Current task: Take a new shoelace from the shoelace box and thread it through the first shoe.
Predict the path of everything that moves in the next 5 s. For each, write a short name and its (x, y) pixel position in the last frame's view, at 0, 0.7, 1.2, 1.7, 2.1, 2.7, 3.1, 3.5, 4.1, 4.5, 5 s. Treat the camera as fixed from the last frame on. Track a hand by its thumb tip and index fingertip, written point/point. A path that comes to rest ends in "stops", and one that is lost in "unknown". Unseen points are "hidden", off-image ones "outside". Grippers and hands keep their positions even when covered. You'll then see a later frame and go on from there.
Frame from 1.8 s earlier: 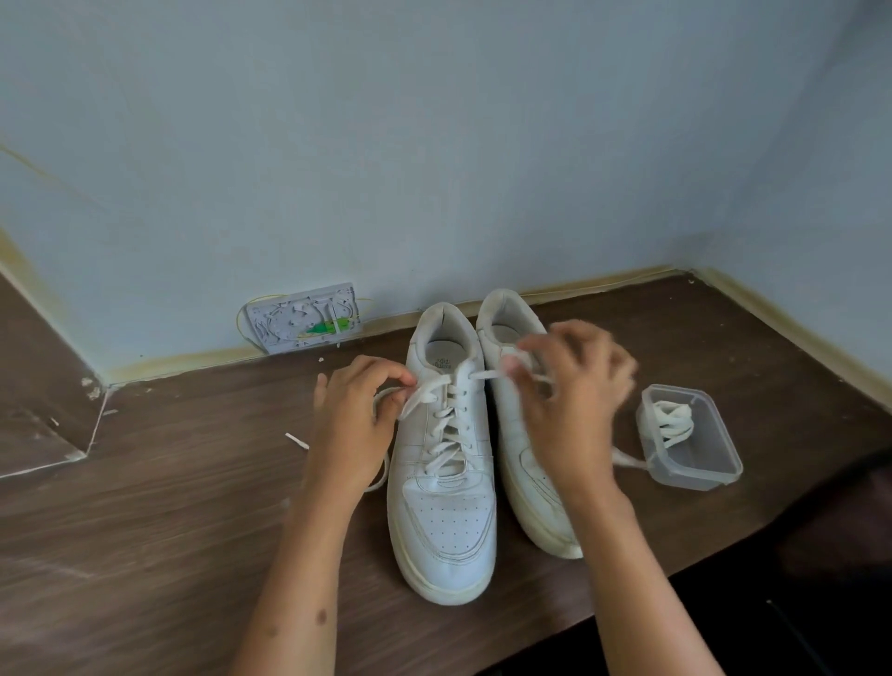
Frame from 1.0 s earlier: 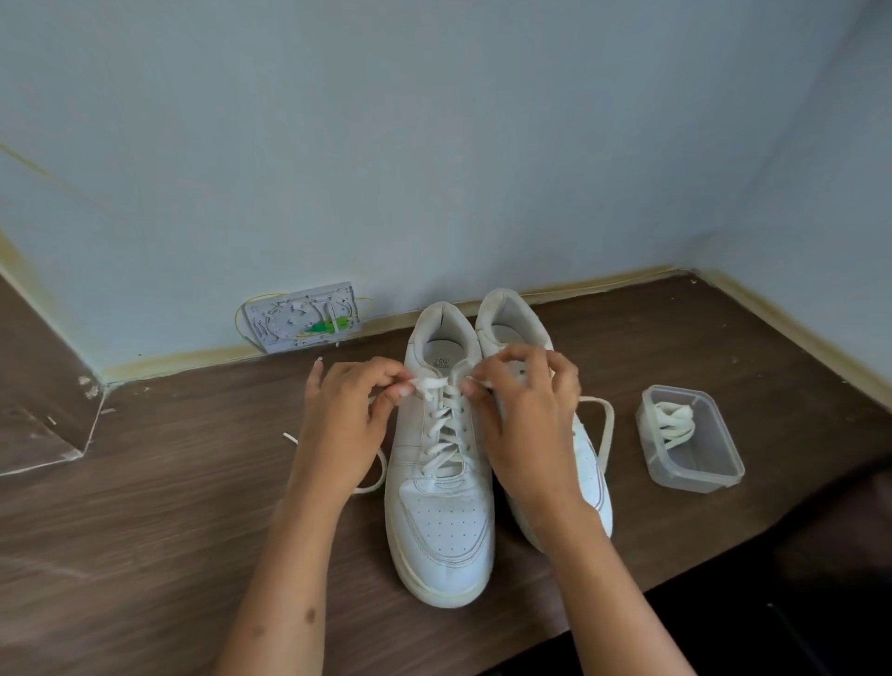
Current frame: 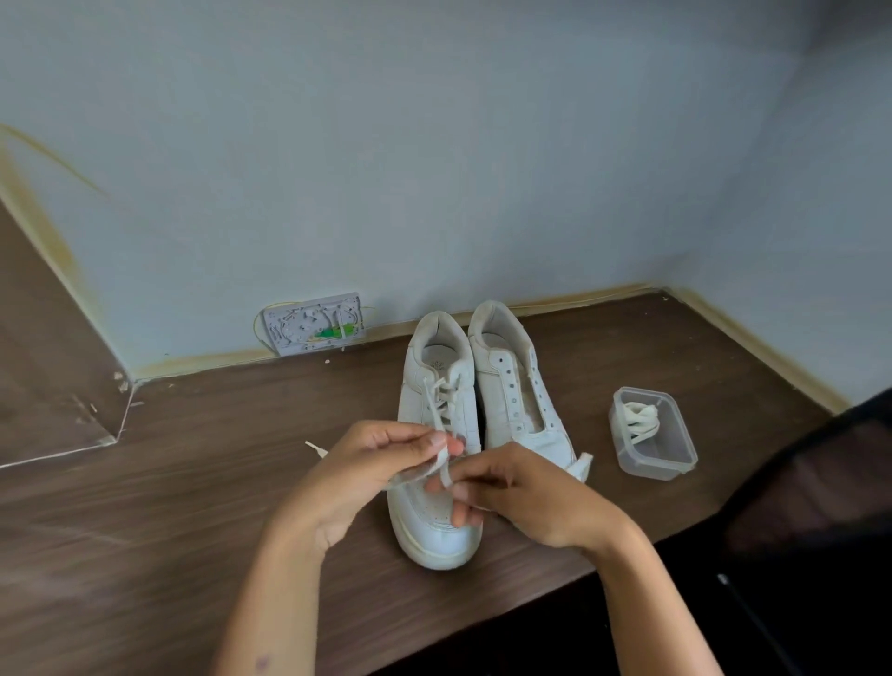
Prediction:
white shoelace: (443, 425) (436, 420) (439, 416) (443, 399) (438, 399) (436, 399) (436, 402) (433, 395) (441, 349) (441, 395) (438, 405)
left hand: (445, 441)/(463, 447) (436, 428)/(441, 409) (426, 415)/(427, 395) (363, 365)/(375, 380) (409, 386)/(405, 381) (380, 381)/(392, 377) (386, 375)/(402, 404) (436, 263)/(444, 312) (427, 207)/(438, 195) (420, 331)/(433, 328) (449, 389)/(442, 362)
right hand: (453, 484)/(432, 490) (454, 412)/(434, 410) (451, 406)/(444, 398) (557, 342)/(560, 371) (508, 379)/(514, 357) (512, 382)/(500, 382) (494, 380)/(494, 402) (455, 307)/(430, 333) (464, 202)/(487, 181) (444, 352)/(426, 354) (440, 349)/(445, 370)

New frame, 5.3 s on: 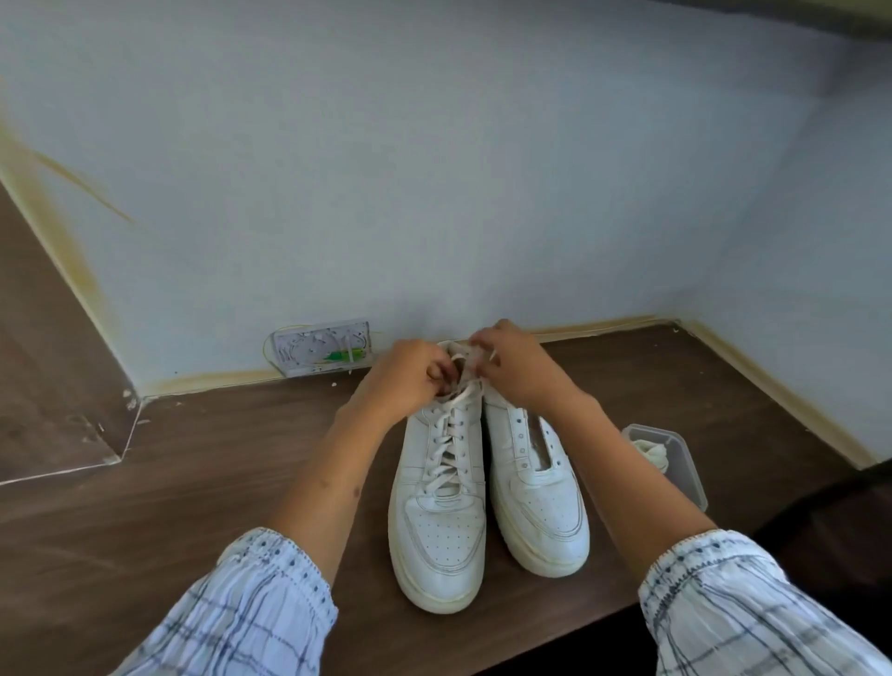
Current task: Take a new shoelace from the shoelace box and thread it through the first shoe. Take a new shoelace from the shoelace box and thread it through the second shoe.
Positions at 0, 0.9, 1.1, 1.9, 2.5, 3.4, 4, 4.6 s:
white sneaker: (439, 486) (439, 486) (439, 486) (397, 458) (370, 463) stops
white sneaker: (532, 464) (532, 464) (532, 464) (515, 452) stops
white shoelace: (446, 432) (444, 440) (445, 438) (389, 431) (377, 436) stops
white shoelace: (651, 454) (651, 454) (651, 454) (651, 454) (646, 459) (591, 442) (645, 451) (597, 448)
left hand: (443, 382)/(458, 376) (444, 383)/(441, 388) (429, 365)/(432, 347) (428, 480)/(358, 412) (472, 474)/(462, 417) (553, 465)/(542, 411) (507, 440)/(520, 440) (511, 458)/(549, 409)
right hand: (476, 356)/(469, 344) (453, 379)/(447, 385) (478, 358)/(469, 337) (489, 483)/(553, 435) (664, 468)/(643, 435) (604, 462)/(606, 438) (671, 449)/(667, 431) (540, 458)/(538, 429)

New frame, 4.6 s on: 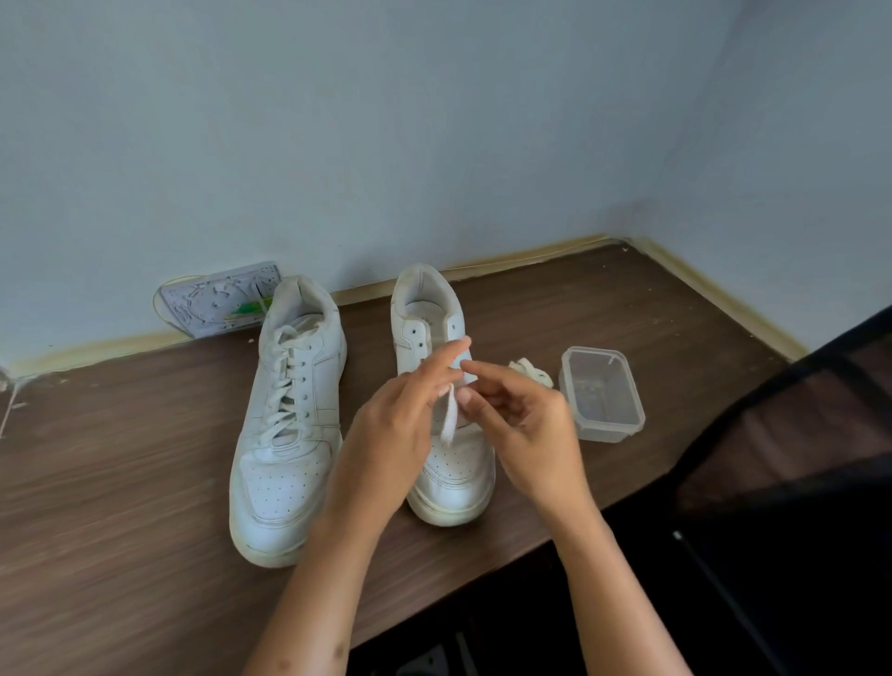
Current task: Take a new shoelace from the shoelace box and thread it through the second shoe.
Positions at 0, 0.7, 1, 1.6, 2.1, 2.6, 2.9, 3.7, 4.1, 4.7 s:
white shoelace: (524, 374) (523, 377) (528, 375) (527, 375) (529, 375) (479, 391) (472, 390) (525, 379) (538, 379) (492, 392)
left hand: (433, 396)/(464, 336) (452, 410)/(457, 412) (450, 410)/(458, 409) (449, 411)/(451, 412) (444, 399)/(437, 396) (420, 403)/(448, 374) (402, 408)/(439, 389) (408, 409)/(429, 400) (415, 403)/(438, 374) (293, 354)/(306, 348)
right hand: (462, 391)/(461, 361) (482, 406)/(476, 406) (477, 397)/(477, 390) (465, 405)/(468, 379) (449, 401)/(443, 382) (475, 369)/(463, 359) (468, 376)/(455, 361) (462, 409)/(434, 398) (449, 397)/(445, 364) (428, 443)/(500, 401)

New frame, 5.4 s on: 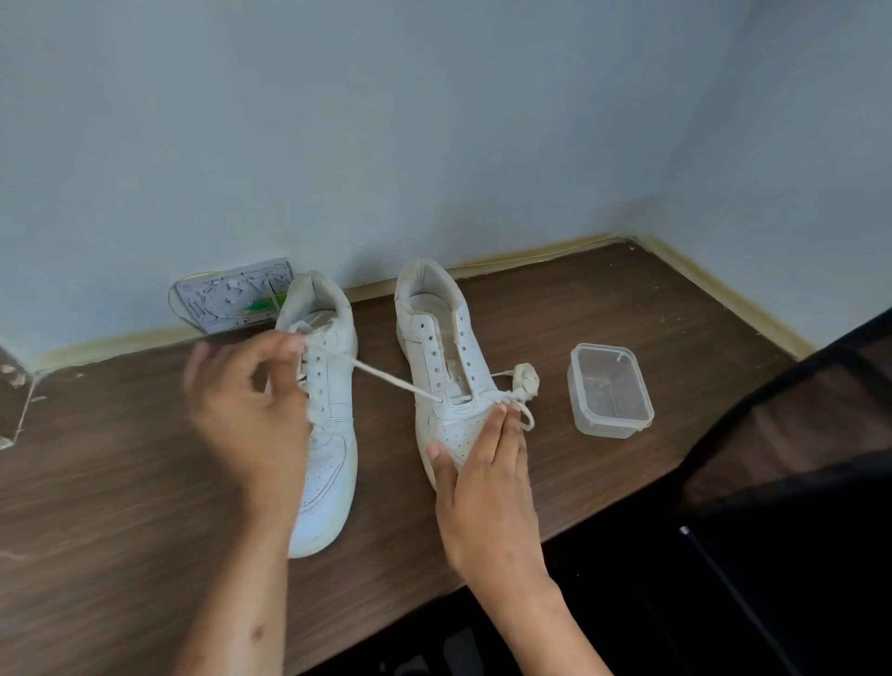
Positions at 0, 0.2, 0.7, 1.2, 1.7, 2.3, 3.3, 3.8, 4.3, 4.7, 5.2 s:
white shoelace: (505, 390) (506, 391) (487, 389) (490, 386) (486, 387) (504, 387) (516, 396) (628, 317) hidden (683, 508) (461, 420)
left hand: (291, 342)/(299, 341) (347, 356)/(335, 335) (302, 344)/(314, 346) (429, 394)/(433, 395) (386, 365)/(389, 372) (390, 368)/(390, 370) (404, 373)/(398, 418) unknown
right hand: (443, 436)/(511, 396) (444, 435)/(511, 395) (442, 435)/(507, 394) (472, 388)/(488, 376) (580, 341)/(588, 322) (591, 365)/(603, 339) (539, 369)/(554, 428) outside/(772, 63) unknown

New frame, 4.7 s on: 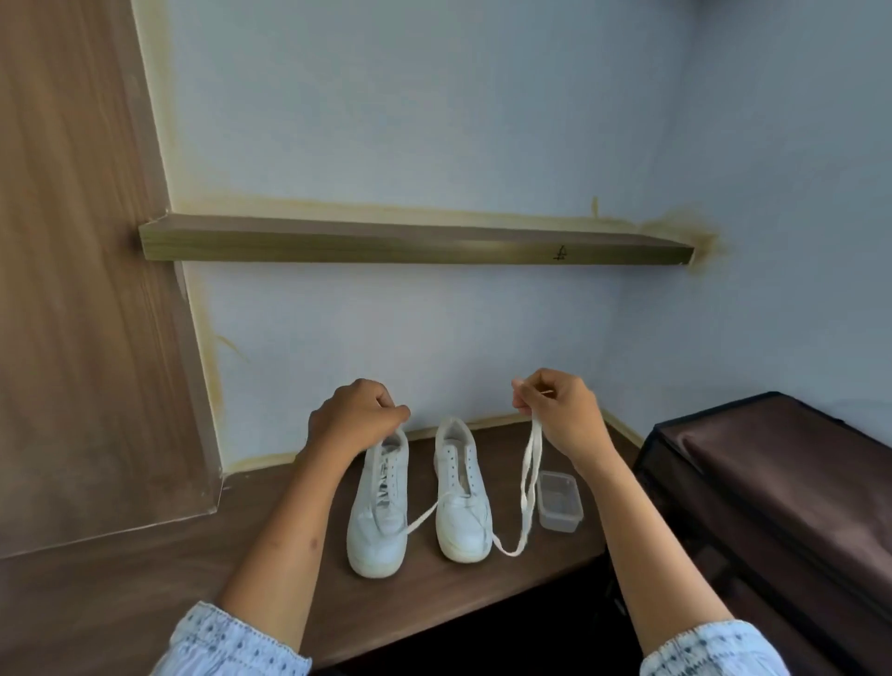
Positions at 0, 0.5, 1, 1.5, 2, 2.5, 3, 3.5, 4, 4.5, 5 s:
white shoelace: (527, 488) (467, 501) (460, 497) (488, 441) (510, 369) (499, 421) (502, 513) (473, 503) (465, 497) (486, 488) (502, 384)
left hand: (400, 410)/(395, 420) (453, 484)/(443, 494) (420, 480)/(422, 485) (428, 368)/(433, 391) (425, 293)/(432, 320) (419, 339)/(409, 355) (448, 481)/(437, 491) (446, 483)/(439, 482) (423, 470)/(422, 480) (426, 433)/(426, 456) (454, 274)/(456, 300)
right hand: (518, 377)/(518, 401) (480, 482)/(488, 484) (482, 495)/(484, 507) (503, 377)/(499, 400) (531, 270)/(519, 297) (516, 334)/(511, 345) (513, 399)/(523, 417) (470, 495)/(479, 486) (507, 491)/(500, 476) (483, 447)/(482, 467) (520, 288)/(511, 305)

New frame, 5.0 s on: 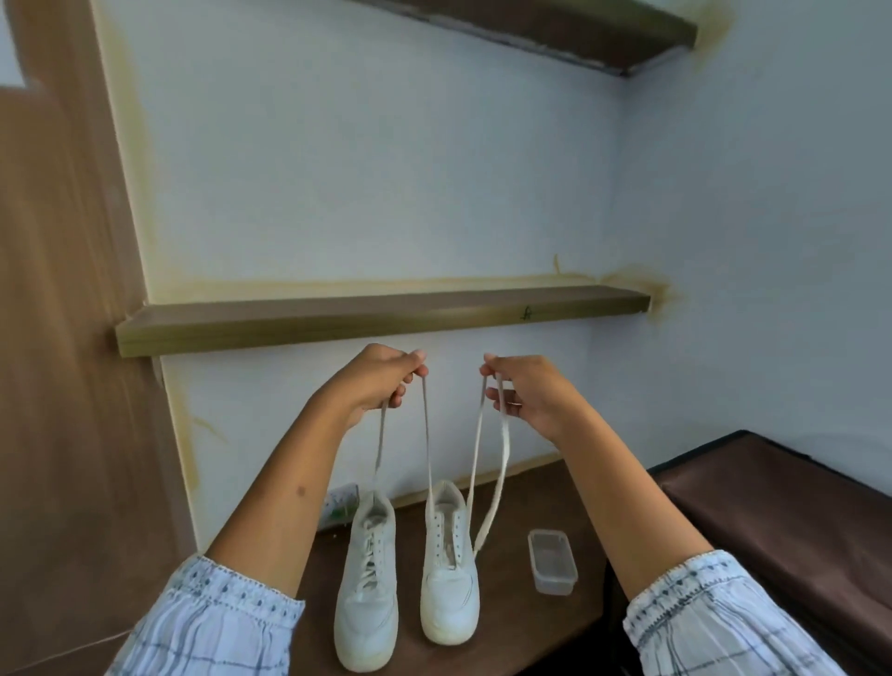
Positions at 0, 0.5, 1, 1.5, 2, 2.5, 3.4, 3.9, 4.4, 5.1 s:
white shoelace: (477, 453) (478, 381) (486, 373) (491, 373) (491, 448) (473, 599) (445, 566) (446, 567) (442, 564) (442, 555)
left hand: (422, 349)/(427, 374) (433, 258)/(456, 254) (423, 246)/(438, 223) (417, 243)/(429, 219) (425, 317)/(436, 304) (430, 511)/(439, 503) (414, 563)/(423, 557) (428, 552)/(433, 541) (433, 556)/(438, 546) (384, 530)/(384, 514)
right hand: (486, 357)/(479, 375) (502, 239)/(475, 243) (482, 244)/(476, 200) (491, 239)/(485, 214) (490, 319)/(488, 308) (485, 503)/(472, 495) (453, 550)/(452, 542) (450, 557)/(448, 550) (442, 555)/(441, 546) (454, 594)/(455, 561)

